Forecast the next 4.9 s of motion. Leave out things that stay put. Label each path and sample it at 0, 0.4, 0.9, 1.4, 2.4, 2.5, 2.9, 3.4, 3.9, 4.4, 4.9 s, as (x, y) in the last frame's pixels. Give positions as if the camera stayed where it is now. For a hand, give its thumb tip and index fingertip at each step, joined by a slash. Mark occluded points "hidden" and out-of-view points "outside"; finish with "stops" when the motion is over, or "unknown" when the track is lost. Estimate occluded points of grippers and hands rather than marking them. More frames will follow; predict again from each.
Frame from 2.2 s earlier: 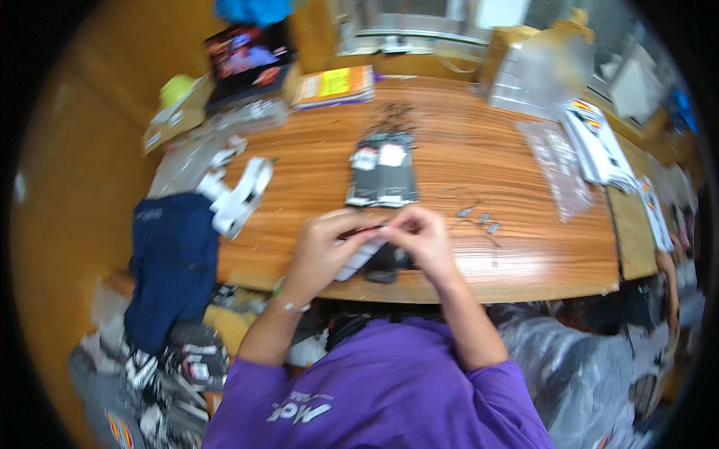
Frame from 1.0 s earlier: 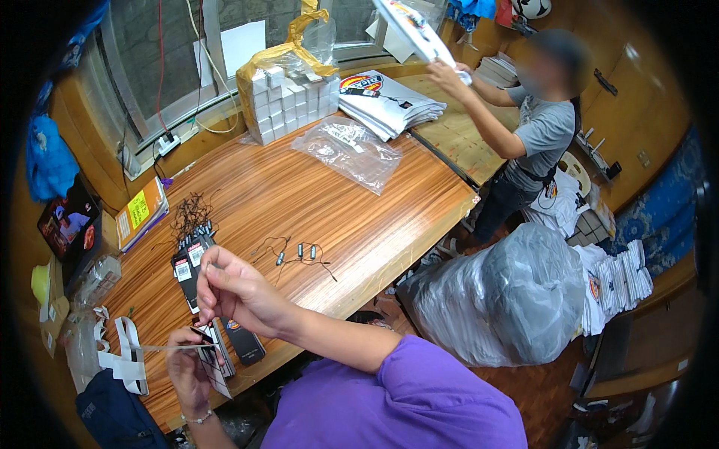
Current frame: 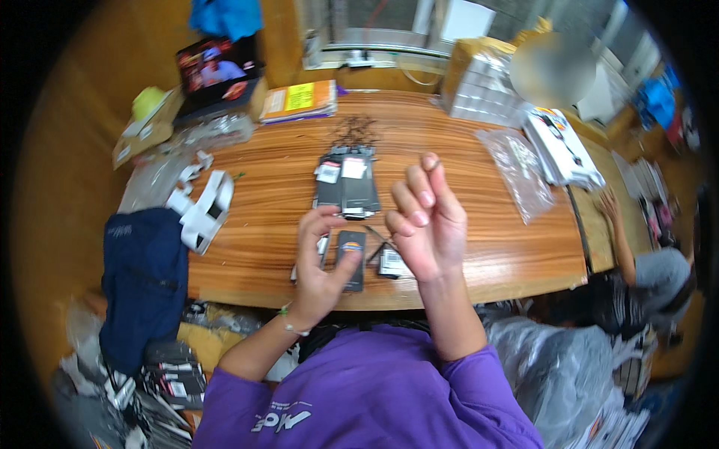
black hang tag set with string: (380, 245) (351, 250) (333, 257) (336, 267) (336, 285) (341, 252) (330, 220) (326, 186) stops
left hand: (359, 253)/(337, 215) (364, 257)/(359, 234) (322, 233)/(329, 231) (332, 238)/(335, 237) (317, 218)/(297, 189) (335, 227)/(317, 201) (337, 205)/(334, 176) (324, 172)/(320, 153) (347, 241)/(341, 215) (352, 265)/(349, 230) (351, 249)/(352, 232)
right hand: (445, 167)/(433, 163) (421, 165)/(411, 165) (358, 237)/(360, 222) (349, 250)/(355, 241) (347, 212)/(340, 232) (378, 183)/(364, 200) (370, 138)/(358, 152) (343, 96)/(339, 105) (367, 104)/(374, 112) (395, 259)/(402, 243) (396, 249)/(397, 239)

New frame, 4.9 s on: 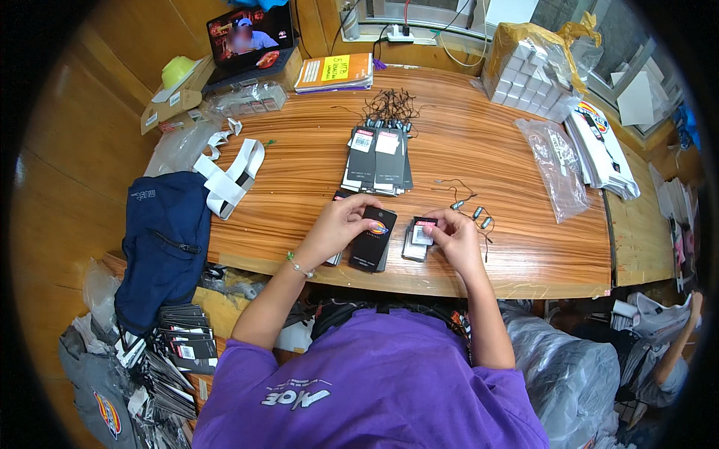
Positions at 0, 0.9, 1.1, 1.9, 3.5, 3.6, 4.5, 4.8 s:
black logo hang tag: (372, 238) (383, 240) (386, 243) (386, 245) (377, 222) (377, 224) (375, 214) (378, 214)
small barcode tag: (422, 231) (386, 225) (388, 228) (389, 230) (377, 214) (378, 216) (376, 215) hidden
black string with plastic seal: (457, 204) (458, 203) (459, 201) (476, 200) (406, 216) (405, 216) hidden hidden
left hand: (378, 226)/(380, 209) (379, 220)/(377, 209) (381, 223)/(380, 213) (382, 226)/(383, 217) (369, 216)/(366, 199) (369, 217)/(366, 200) (376, 222)/(373, 212) (376, 224)/(375, 210)
right hand: (424, 231)/(426, 220) (456, 201)/(457, 199) (454, 200)/(459, 201) (484, 185)/(484, 183) (407, 222)/(411, 205) (402, 224)/(406, 206) (392, 215)/(397, 192) (388, 218)/(394, 195)

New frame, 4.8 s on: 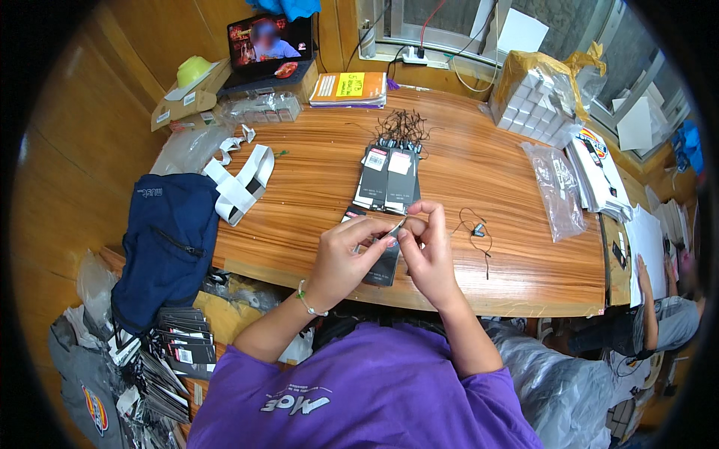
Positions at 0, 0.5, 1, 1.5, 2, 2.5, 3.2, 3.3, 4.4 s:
black logo hang tag: (391, 231) (389, 229) (378, 245) (375, 247) (390, 244) (422, 296) (403, 287) (399, 280) (369, 273)
hang tag with white panels: (353, 216) (353, 216) (353, 216) (353, 216) (353, 216) (353, 216) (353, 244) (366, 251) (362, 272)
left hand: (390, 240)/(390, 227) (387, 239)/(386, 226) (376, 241)/(375, 231) (374, 244)/(372, 235) (380, 259)/(390, 253) (389, 268)/(403, 239) (366, 228)/(367, 211) (374, 235)/(374, 215) (371, 263)/(367, 250)
right hand: (401, 235)/(408, 214) (396, 226)/(405, 203) (397, 239)/(404, 227) (391, 238)/(396, 229) (404, 252)/(403, 255) (496, 240)/(491, 238) (412, 250)/(407, 238) (399, 245)/(399, 233) (382, 251)/(382, 240)

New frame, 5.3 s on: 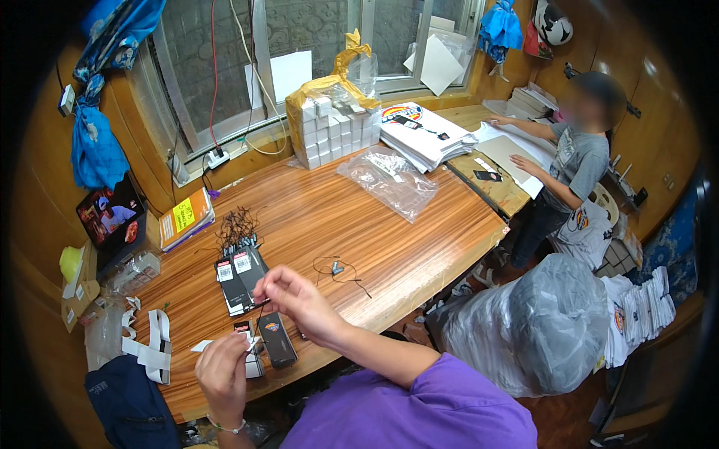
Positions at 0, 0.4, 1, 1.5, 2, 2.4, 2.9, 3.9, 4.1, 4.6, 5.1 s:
black logo hang tag: (271, 372) (278, 376) (286, 390) (354, 365) (407, 349) (426, 302) (398, 316) (382, 306) (412, 279) (399, 306) (381, 341)
black string with plastic seal: (256, 314) (264, 317) (284, 328) hidden hidden hidden hidden hidden hidden hidden hidden
left hand: (243, 350)/(242, 345) (244, 344)/(249, 336) (288, 359)/(290, 339) (328, 351)/(288, 320) (371, 327)/(355, 305) (393, 343)/(374, 309) (371, 336)/(368, 316) (350, 334)/(340, 330) (377, 350)/(361, 319) (378, 332)/(358, 308) (346, 321)/(334, 312)
right hand: (268, 288)/(266, 292) (283, 266)/(280, 268) (279, 285)/(275, 284) (304, 286)/(299, 287) (388, 278)/(384, 275) (406, 268)/(401, 263) (427, 268)/(417, 265) (385, 273)/(379, 273) (401, 267)/(392, 269) (379, 287)/(371, 291) (393, 290)/(386, 288)

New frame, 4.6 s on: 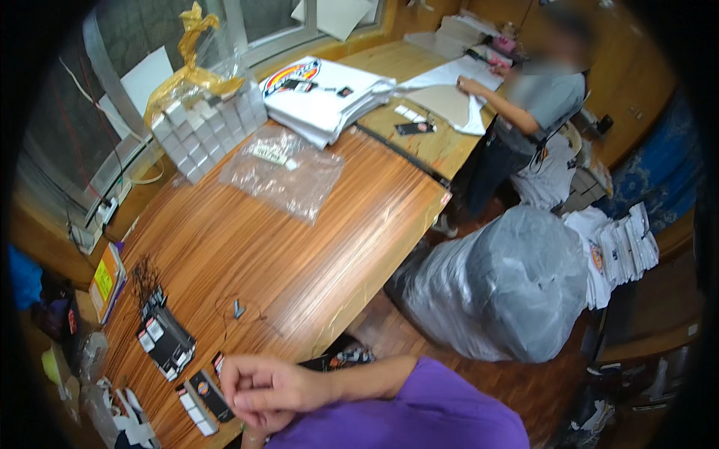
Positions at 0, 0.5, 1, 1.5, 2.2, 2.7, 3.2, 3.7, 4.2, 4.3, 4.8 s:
black logo hang tag: (287, 376) (271, 421) (283, 410) (235, 369) (240, 401) (213, 426) (232, 439) (224, 408) (213, 397) (197, 395) (159, 382)
hang tag with white panels: hidden hidden hidden hidden hidden hidden outside (214, 421) (217, 412) (204, 403) hidden
black string with plastic seal: hidden hidden hidden (209, 383) hidden hidden hidden hidden (195, 350) (184, 333) (136, 337)
left hand: (291, 386)/(264, 362) (241, 405)/(228, 394) (276, 417)/(260, 409) (219, 386)/(205, 377) (209, 406)/(203, 394) (197, 423)/(191, 421) (176, 404)/(162, 388) (229, 415)/(171, 371) (221, 411)/(198, 377) (204, 402)/(178, 370) (165, 379)/(155, 361)
right hand: (236, 405)/(234, 402) (237, 432)/(232, 425) (251, 412)/(243, 402) (233, 378)/(222, 363) (215, 403)/(198, 382) (200, 433)/(194, 419) (186, 422)/(202, 441) (185, 386)/(189, 403) (175, 315)/(185, 335) (159, 287)/(167, 306) (102, 251)/(105, 265)

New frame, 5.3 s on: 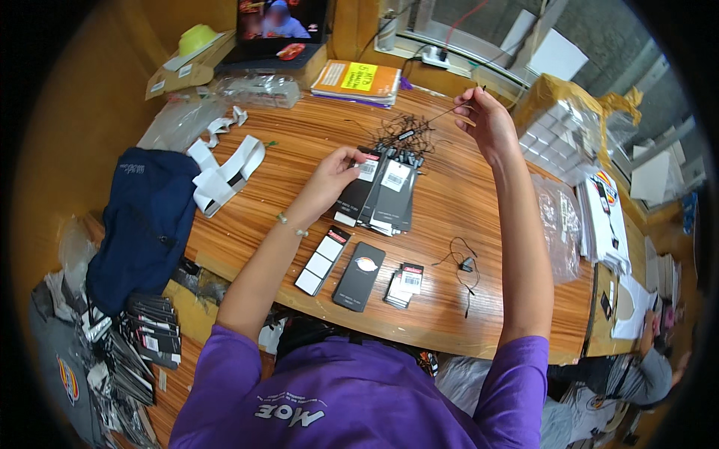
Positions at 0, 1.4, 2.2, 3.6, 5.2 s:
small barcode tag: (410, 278) (410, 278) (402, 284) (410, 277) (367, 237)
black string with plastic seal: (466, 263) (466, 263) (482, 253) (463, 300) (410, 313)
left hand: (361, 167)/(365, 162) (412, 275)/(404, 253) (399, 282)/(394, 278) (405, 277)/(405, 269) (367, 234)/(371, 224)
right hand: (478, 89)/(467, 97) (486, 258)/(487, 256) (487, 256)/(488, 254) (488, 294)/(491, 281) (390, 260)/(405, 248)

